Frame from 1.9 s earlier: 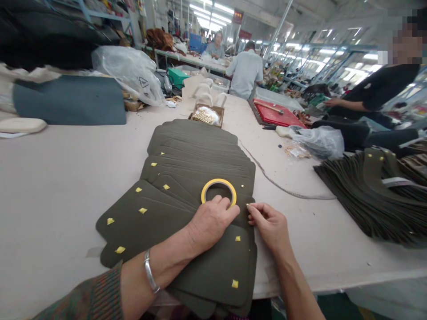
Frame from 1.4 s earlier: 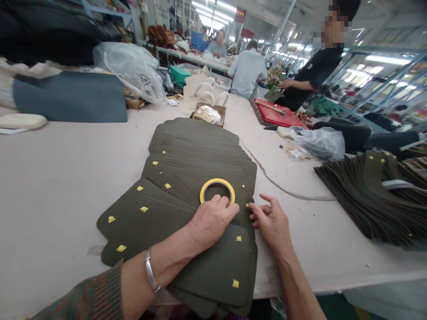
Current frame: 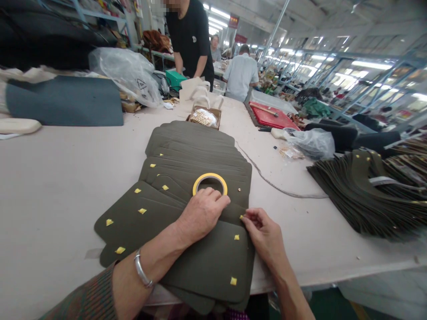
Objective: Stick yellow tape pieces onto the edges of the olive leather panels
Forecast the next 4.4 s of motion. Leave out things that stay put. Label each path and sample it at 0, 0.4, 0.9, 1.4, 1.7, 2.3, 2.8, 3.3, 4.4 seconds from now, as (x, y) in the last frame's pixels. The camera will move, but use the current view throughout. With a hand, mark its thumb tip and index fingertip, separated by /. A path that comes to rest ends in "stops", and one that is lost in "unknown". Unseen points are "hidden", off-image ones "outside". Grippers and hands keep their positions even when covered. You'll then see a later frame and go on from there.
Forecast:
yellow tape roll: (210, 188) (212, 189) (215, 192) (217, 193) (212, 191) (210, 194) (211, 191) (214, 194) (215, 198)
small yellow tape piece: (242, 217) (238, 225) (238, 225) (238, 225) (238, 225) hidden hidden hidden hidden
small yellow tape piece: hidden hidden hidden (238, 205) (238, 193) (239, 192) (236, 189) (238, 193) hidden
left hand: (223, 205)/(223, 206) (225, 206)/(228, 204) (228, 210)/(233, 201) (229, 211)/(228, 216) (225, 209)/(224, 211) (219, 213)/(223, 214) (224, 209)/(227, 209) (230, 211)/(236, 193) (229, 217)/(228, 219)
right hand: (244, 217)/(245, 215) (247, 213)/(244, 212) (237, 209)/(229, 210) (240, 200)/(240, 206) (241, 194)/(239, 197) (244, 193)/(246, 190) (238, 190)/(237, 193) (240, 211)/(237, 203) (244, 215)/(243, 217)

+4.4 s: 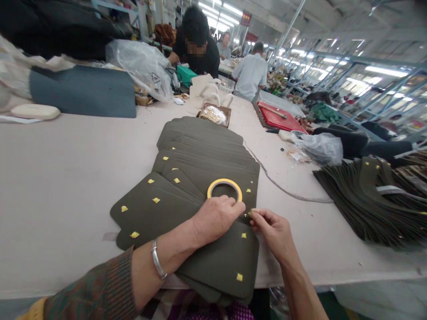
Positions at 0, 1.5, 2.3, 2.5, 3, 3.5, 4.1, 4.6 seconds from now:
yellow tape roll: (224, 194) (224, 189) (226, 190) (226, 188) (222, 182) (221, 182) (221, 177) (227, 184)
small yellow tape piece: hidden hidden hidden (246, 203) (255, 186) (249, 182) stops
left hand: (237, 212)/(236, 214) (237, 208)/(239, 209) (240, 208)/(241, 210) (241, 203)/(238, 208) (235, 197)/(234, 200) (233, 198)/(233, 200) (236, 191)/(235, 193) (238, 199)/(246, 195)
right hand: (252, 212)/(249, 214) (245, 214)/(247, 230) (250, 212)/(244, 213) (249, 207)/(245, 208) (256, 186)/(254, 188) (250, 183)/(248, 183) (252, 184)/(249, 185) (256, 184)/(256, 182)

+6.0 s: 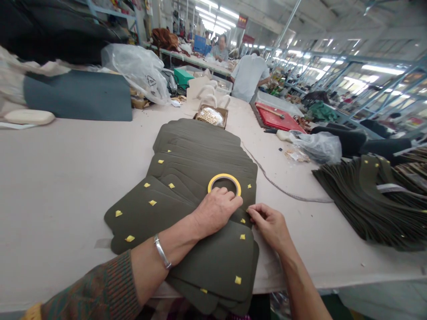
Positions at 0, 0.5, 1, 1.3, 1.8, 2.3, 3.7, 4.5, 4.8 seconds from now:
small yellow tape piece: hidden hidden hidden hidden hidden hidden (246, 200) (252, 195) (250, 210)
right hand: (249, 209)/(248, 213) (250, 210)/(249, 204) (252, 216)/(243, 213) (247, 208)/(246, 209) (250, 186)/(244, 187) (250, 208)/(246, 211) (247, 201)/(243, 203) (253, 195)/(252, 197) (251, 209)/(250, 212)

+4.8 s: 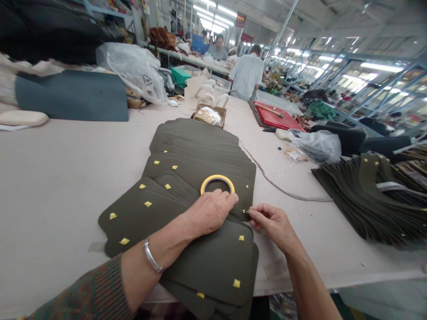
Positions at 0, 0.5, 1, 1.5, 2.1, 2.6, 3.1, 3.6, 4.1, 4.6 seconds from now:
small yellow tape piece: (249, 211) (242, 210) (241, 208) (242, 212) (240, 218) hidden hidden hidden hidden hidden
small yellow tape piece: hidden hidden hidden hidden hidden hidden (241, 203) (246, 194) (242, 194) (242, 198)
left hand: (228, 206)/(232, 206) (227, 206)/(232, 206) (227, 207)/(231, 206) (228, 207)/(231, 206) (231, 204)/(237, 203) (232, 205)/(241, 189) (235, 204)/(233, 206) (231, 199)/(230, 201) (226, 198)/(227, 199) (225, 198)/(226, 200)
right hand: (249, 210)/(249, 213) (245, 211)/(243, 215) (243, 210)/(242, 211) (249, 218)/(240, 217) (245, 217)/(240, 222) (243, 206)/(236, 200) (245, 206)/(240, 208) (249, 195)/(247, 196) (243, 193)/(243, 193) (246, 201)/(240, 199)

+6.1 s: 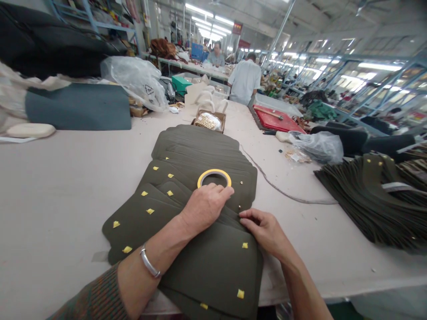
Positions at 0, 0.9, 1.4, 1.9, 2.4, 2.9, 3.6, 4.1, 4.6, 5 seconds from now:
yellow tape roll: (214, 183) (214, 190) (205, 184) (205, 186) (202, 188) (205, 187) (207, 188) (207, 192) (205, 196) (203, 196)
small yellow tape piece: hidden hidden hidden hidden hidden hidden hidden (230, 211) (225, 219) (224, 219)
left hand: (227, 198)/(230, 195) (227, 203)/(230, 201) (221, 197)/(221, 199) (216, 200)/(219, 202) (213, 201)/(216, 203) (222, 200)/(229, 186) (222, 201)/(224, 202) (218, 208)/(221, 208) (216, 212)/(219, 213) (215, 213)/(218, 213)
right hand: (244, 218)/(239, 218) (237, 205)/(232, 206) (236, 190)/(236, 191) (231, 189)/(229, 190) (232, 192)/(228, 192) (234, 191)/(232, 192) (231, 203)/(228, 205) (231, 210)/(233, 213) (228, 218)/(229, 226) (228, 217)/(226, 213)

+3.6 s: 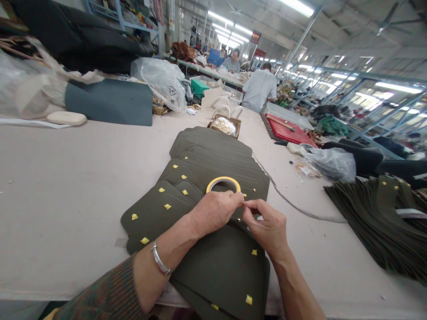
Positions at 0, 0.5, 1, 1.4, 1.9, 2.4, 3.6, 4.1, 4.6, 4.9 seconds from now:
yellow tape roll: (223, 190) (221, 195) (219, 197) (218, 197) (218, 198) (223, 192) (226, 193) (220, 192) stops
small yellow tape piece: hidden (243, 215) (236, 222) (235, 223) (235, 222) (238, 227) hidden hidden hidden hidden
left hand: (237, 205)/(239, 205) (232, 211)/(234, 212) (229, 215)/(231, 216) (229, 215)/(231, 215) (228, 215)/(230, 216) (238, 207)/(240, 208) (241, 209)/(239, 211) (231, 207)/(233, 208) stops
right hand: (247, 208)/(243, 209) (244, 215)/(244, 218) (240, 222)/(240, 230) (239, 221)/(238, 217) (238, 223)/(234, 226) (244, 225)/(237, 229) (255, 211)/(253, 212) (252, 212)/(249, 212) (253, 219)/(248, 217) (252, 212)/(248, 213)

